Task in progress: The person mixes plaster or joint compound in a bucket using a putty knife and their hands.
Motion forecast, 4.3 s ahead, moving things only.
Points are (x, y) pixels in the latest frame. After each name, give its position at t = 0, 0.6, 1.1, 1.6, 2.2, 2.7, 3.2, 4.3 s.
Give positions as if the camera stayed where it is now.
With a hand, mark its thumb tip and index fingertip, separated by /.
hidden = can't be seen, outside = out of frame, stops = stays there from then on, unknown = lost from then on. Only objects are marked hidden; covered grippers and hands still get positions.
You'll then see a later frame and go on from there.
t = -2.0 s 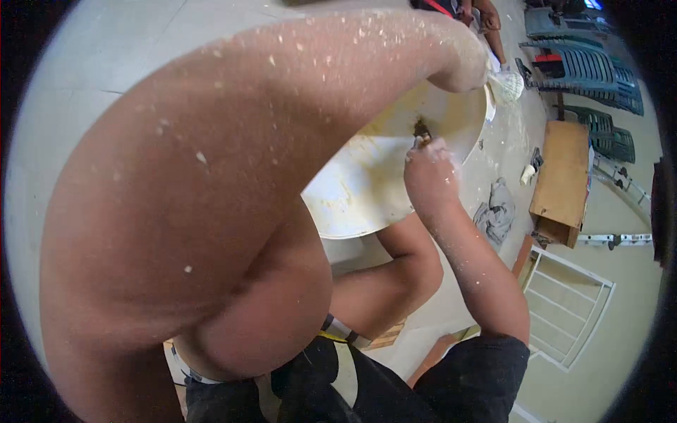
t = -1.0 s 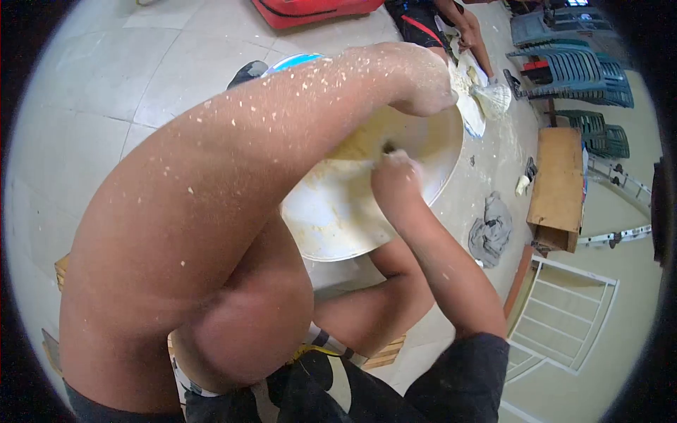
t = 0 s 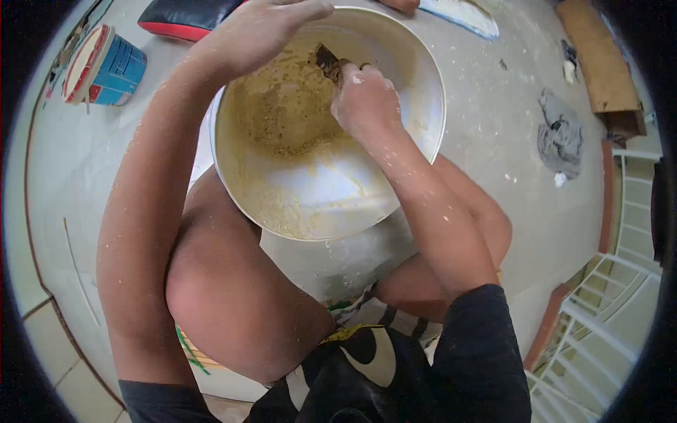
white plastic bucket with yellow residue: (326, 123) (345, 132) (336, 132) (335, 131) (328, 129) (323, 133) (318, 137) (338, 131)
putty knife with wooden handle: (335, 71) (335, 145) (271, 96) (259, 103) (283, 118) (298, 120) (324, 123) (361, 160)
left hand: (306, 10)/(317, 12) (322, 18)/(321, 25) (306, 41)/(323, 29) (318, 37)/(329, 31) (314, 32)/(327, 22) (314, 29)/(329, 17) (317, 34)/(324, 23) (327, 26)/(316, 23)
right hand: (345, 90)/(351, 78) (344, 160)/(347, 144) (267, 101)/(265, 95) (266, 111)/(262, 106) (292, 130)/(288, 122) (304, 130)/(301, 121) (334, 119)/(335, 112) (379, 166)/(374, 156)

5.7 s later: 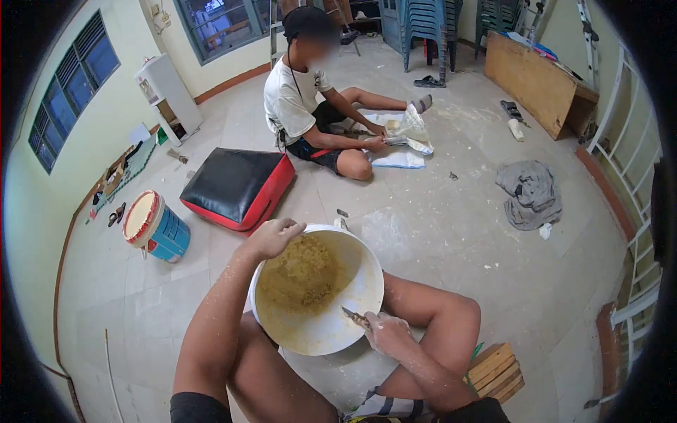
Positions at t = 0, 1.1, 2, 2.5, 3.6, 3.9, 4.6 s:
putty knife with wooden handle: (360, 319) (354, 318) (322, 249) hidden (315, 295) (339, 340) (345, 346)
left hand: (303, 225)/(295, 227) (307, 229)/(288, 229) (315, 232)/(292, 232) (322, 238)/(298, 234) (321, 232)/(299, 232) (318, 241)/(297, 236) (304, 258)/(295, 240)
right hand: (368, 330)/(371, 321) (361, 331)/(368, 324) (317, 259)/(319, 244) (307, 260)/(308, 244) (318, 298)/(325, 292) (350, 354)/(353, 340) (348, 363)/(354, 347)

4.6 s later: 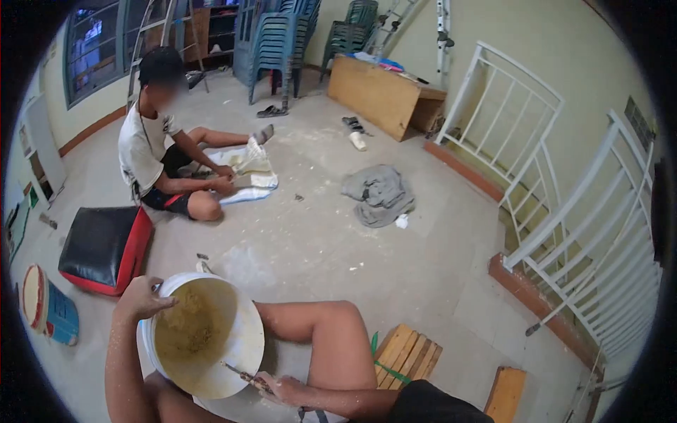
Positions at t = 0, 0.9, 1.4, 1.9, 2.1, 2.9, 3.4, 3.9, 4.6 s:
white plastic bucket with yellow residue: (203, 334) (196, 335) stops
putty knife with wooden handle: (249, 378) (246, 372) (246, 369) (245, 314) (246, 311) (254, 319) (236, 308) (242, 344) (237, 332)
left hand: (174, 303)/(163, 288) (182, 290)/(170, 291) (177, 281)/(164, 283) (180, 283)/(170, 283) (180, 281)/(173, 283) stops
right hand: (260, 392)/(257, 376) (261, 387)/(257, 372) (261, 377)/(258, 364) (260, 320)/(253, 309) (261, 318)/(254, 307) (264, 329)/(267, 319) (243, 328)/(240, 309) (253, 353)/(259, 342) (250, 354)/(257, 346)

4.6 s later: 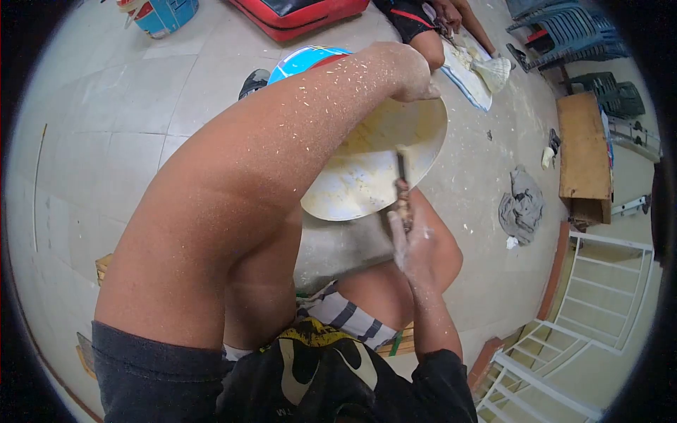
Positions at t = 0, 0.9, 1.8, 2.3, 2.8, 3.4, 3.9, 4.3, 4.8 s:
white plastic bucket with yellow residue: (365, 137) (368, 137) (361, 123) (361, 122) (362, 123) (368, 129) (369, 131) stops
putty knife with wooden handle: (402, 186) (375, 210) (379, 215) (381, 219) (383, 203) (378, 220) (382, 222) (386, 214) (378, 195)
left hand: (435, 94)/(400, 81) (436, 97)/(399, 81) (413, 61)/(398, 57) (412, 64)/(385, 50) (417, 59)/(378, 45) (426, 71)/(386, 55) (424, 73)/(386, 56) (436, 84)/(399, 67) (436, 91)/(410, 70)
right hand: (389, 217)/(401, 217) (374, 233)/(385, 231) (388, 243)/(388, 218) (393, 249)/(393, 226) (391, 231)/(394, 206) (389, 247)/(390, 223) (396, 242)/(393, 223) (402, 217)/(399, 213) (397, 196)/(394, 191)

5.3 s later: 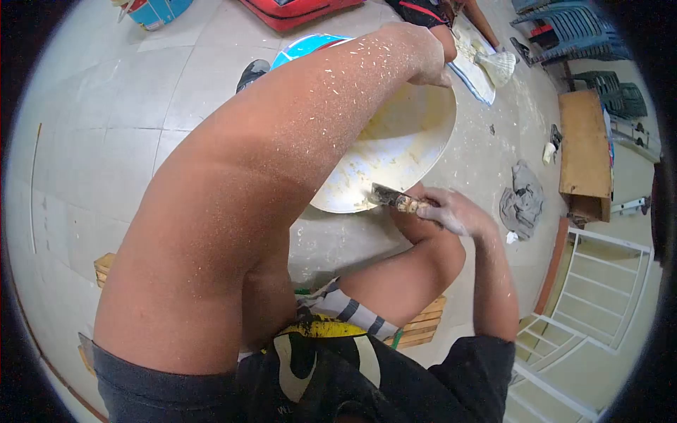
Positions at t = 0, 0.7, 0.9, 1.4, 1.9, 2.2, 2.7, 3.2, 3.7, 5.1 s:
white plastic bucket with yellow residue: (376, 127) (370, 127) (376, 128) (377, 131) (372, 129) (373, 130) (372, 132) (368, 137) (369, 136) (356, 144)
putty knife with wooden handle: (402, 201) (397, 216) (398, 219) (389, 217) (361, 232) (366, 239) (385, 221) (369, 194) (356, 179) (373, 208)
left hand: (454, 84)/(431, 64) (430, 75)/(405, 56) (440, 78)/(414, 52) (440, 83)/(413, 55) (435, 75)/(417, 57) (434, 76)/(411, 55) (438, 83)/(407, 54) (447, 96)/(418, 67) (447, 108)/(424, 74) (426, 98)/(413, 82)
right hand: (417, 213)/(414, 210) (407, 225)/(399, 240) (407, 229)/(401, 244) (397, 240)/(396, 228) (367, 260)/(373, 240) (373, 266)/(379, 247) (394, 246)/(401, 227) (383, 208)/(378, 192) (368, 191)/(367, 186) (386, 216)/(384, 206)

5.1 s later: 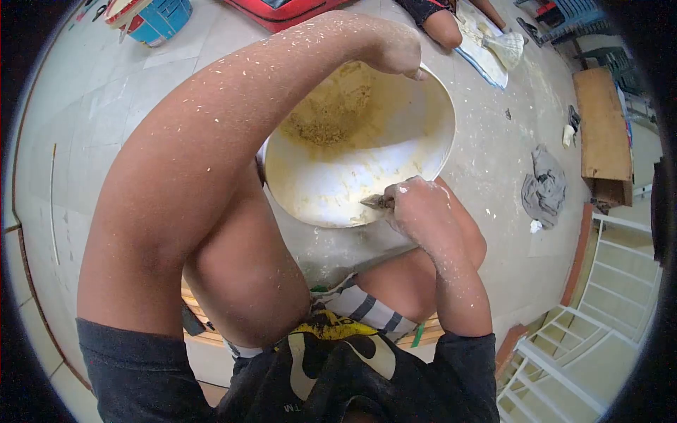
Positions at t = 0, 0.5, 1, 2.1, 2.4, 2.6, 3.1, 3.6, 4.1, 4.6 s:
putty knife with wooden handle: (382, 202) (356, 189) (354, 187) (354, 176) (349, 169) (342, 163) (335, 170) (330, 170) (326, 165) (332, 189)
left hand: (423, 83)/(410, 68) (417, 86)/(403, 71) (429, 87)/(408, 71) (441, 84)/(412, 70) (443, 84)/(414, 71) (442, 84)/(413, 70) (439, 84)/(410, 71) (440, 81)/(412, 65) (441, 87)/(416, 72) (437, 79)/(404, 70)
right hand: (395, 210)/(393, 200) (374, 193)/(373, 191) (369, 189)/(373, 188) (356, 167)/(365, 160) (357, 163)/(363, 158) (353, 164)/(358, 158) (340, 168)/(347, 162) (335, 167)/(341, 163) (331, 167)/(341, 161) (342, 191)/(346, 185)

